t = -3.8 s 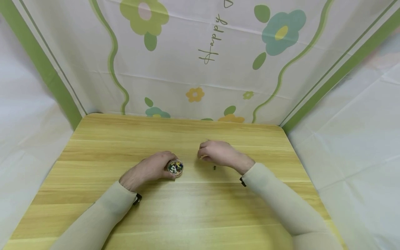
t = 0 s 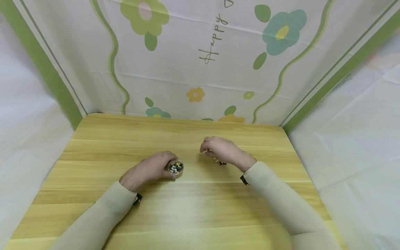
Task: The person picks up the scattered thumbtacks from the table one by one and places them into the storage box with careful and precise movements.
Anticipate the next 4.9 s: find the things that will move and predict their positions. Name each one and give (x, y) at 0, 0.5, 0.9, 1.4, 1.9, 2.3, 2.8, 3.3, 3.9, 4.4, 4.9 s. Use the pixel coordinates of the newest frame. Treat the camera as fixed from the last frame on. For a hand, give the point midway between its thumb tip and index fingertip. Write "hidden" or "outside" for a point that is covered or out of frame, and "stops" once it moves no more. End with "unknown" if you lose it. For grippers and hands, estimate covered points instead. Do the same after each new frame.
right hand: (203, 155) (213, 157) (214, 159) (212, 158) (205, 158) (196, 159) (184, 164) (177, 171) (191, 159) (204, 152) (212, 154)

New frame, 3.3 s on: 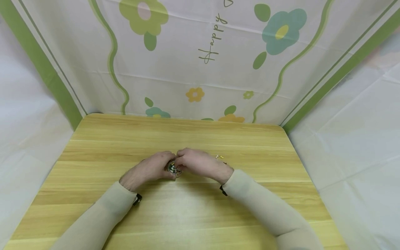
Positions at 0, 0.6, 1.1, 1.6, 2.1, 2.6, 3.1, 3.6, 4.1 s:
white thumbtack: (217, 157) (217, 157) (217, 157) (217, 157) (216, 157) (209, 155) (201, 152) (189, 158) (181, 163)
right hand: (177, 171) (191, 159) (204, 152) (212, 154) (219, 155) (211, 155) (201, 153) (190, 158) (181, 164)

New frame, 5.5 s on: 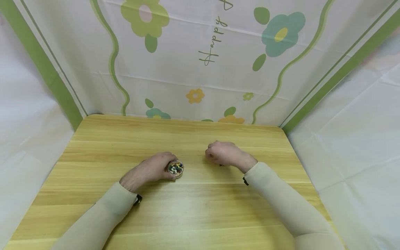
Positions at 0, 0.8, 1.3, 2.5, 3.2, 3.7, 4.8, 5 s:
dark green thumbtack: (221, 165) (221, 165) (221, 165) (221, 165) (221, 165) (221, 165) (197, 163) (194, 163)
right hand: (212, 160) (217, 162) (210, 158) (178, 167) (193, 158) (214, 160) (199, 165) (193, 165)

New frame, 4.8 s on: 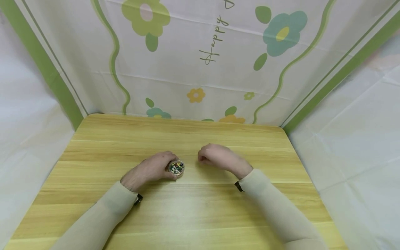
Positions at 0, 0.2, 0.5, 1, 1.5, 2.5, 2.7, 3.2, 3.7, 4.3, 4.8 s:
dark green thumbtack: (198, 163) (194, 162) (180, 165) hidden hidden hidden hidden hidden hidden hidden hidden
yellow thumbtack: (222, 158) (222, 158) (222, 158) (222, 158) (222, 158) (222, 158) (221, 157) (209, 157) (196, 156) (183, 162) (181, 164)
right hand: (199, 164) (193, 165) (180, 167) (183, 164) (206, 156) (222, 159) (222, 160) (211, 156) (196, 159) (182, 166) (183, 165)

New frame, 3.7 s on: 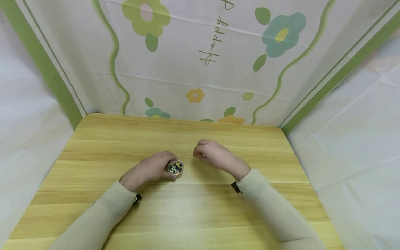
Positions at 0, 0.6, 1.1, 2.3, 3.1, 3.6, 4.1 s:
yellow thumbtack: (196, 156) (182, 162) (180, 164) hidden hidden hidden hidden
black thumbtack: hidden hidden hidden (224, 164) (211, 159) (190, 160) (178, 168)
right hand: (196, 159) (182, 166) (182, 165) (224, 166) (212, 161) (190, 162) (176, 167)

